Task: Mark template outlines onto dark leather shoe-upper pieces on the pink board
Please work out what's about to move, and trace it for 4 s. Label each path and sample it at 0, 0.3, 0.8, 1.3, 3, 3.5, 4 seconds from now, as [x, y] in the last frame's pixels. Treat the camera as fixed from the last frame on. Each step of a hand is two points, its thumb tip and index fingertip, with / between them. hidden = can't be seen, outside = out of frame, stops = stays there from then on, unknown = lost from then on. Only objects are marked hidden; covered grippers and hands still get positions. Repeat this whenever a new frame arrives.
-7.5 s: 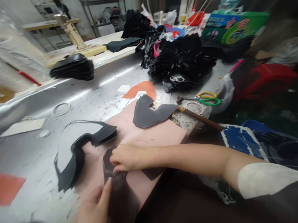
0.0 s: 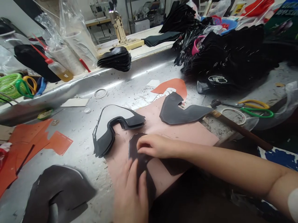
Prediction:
dark leather shoe-upper piece: [141, 160] [147, 150] [146, 149] [59, 186] hidden hidden hidden
grey-lined black shoe-upper piece: [112, 113] [112, 113] [112, 113] [112, 113] hidden hidden [150, 145]
dark leather shoe-upper piece: [176, 113] [176, 113] [176, 113] [176, 113] [177, 101] [176, 100] [175, 103]
left hand: [142, 174]/[137, 165] [150, 153]/[143, 137] [131, 154]/[120, 148] [42, 162]/[36, 162] unknown
right hand: [139, 154]/[139, 152] [149, 163]/[142, 140] [167, 171]/[159, 145] [165, 153]/[157, 143] [182, 112]/[179, 115] [184, 108]/[181, 112] [179, 113]/[174, 113]

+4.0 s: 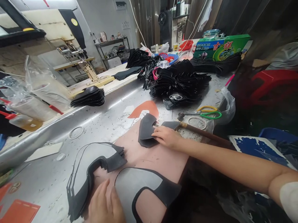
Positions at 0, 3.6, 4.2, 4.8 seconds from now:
dark leather shoe-upper piece: [148, 130] [129, 171] [125, 196] [121, 200]
left hand: [116, 184]/[110, 177] [122, 179]/[119, 188] [130, 222]/outside outside
right hand: [155, 137]/[152, 137] [137, 170]/[141, 170] [128, 196]/[129, 180] [127, 198]/[128, 181]

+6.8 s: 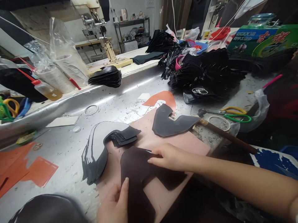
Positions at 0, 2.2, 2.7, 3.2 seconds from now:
dark leather shoe-upper piece: [138, 166] [136, 176] [135, 183] [135, 178]
right hand: [150, 162]/[158, 166] [136, 176]/[140, 167] [137, 181]/[141, 169] [138, 171]/[140, 169]

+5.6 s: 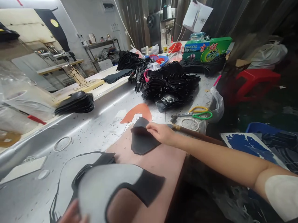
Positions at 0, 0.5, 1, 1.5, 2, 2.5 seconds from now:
dark leather shoe-upper piece: [143, 130] outside [124, 198] [123, 197] [124, 190] [118, 206]
right hand: [148, 129]/[146, 130] [137, 214]/[133, 215] [127, 187]/[135, 187] [128, 185]/[135, 183] [156, 192]/[163, 195] [126, 209]/[128, 202]

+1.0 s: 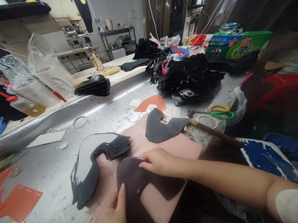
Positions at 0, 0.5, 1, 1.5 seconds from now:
dark leather shoe-upper piece: [136, 175] [134, 173] [139, 167] [133, 180]
left hand: [124, 185]/[125, 202] [126, 183]/[128, 192] unknown
right hand: [141, 165]/[149, 167] [142, 164]/[148, 164] [169, 174]/[175, 178] [141, 182]/[142, 177]

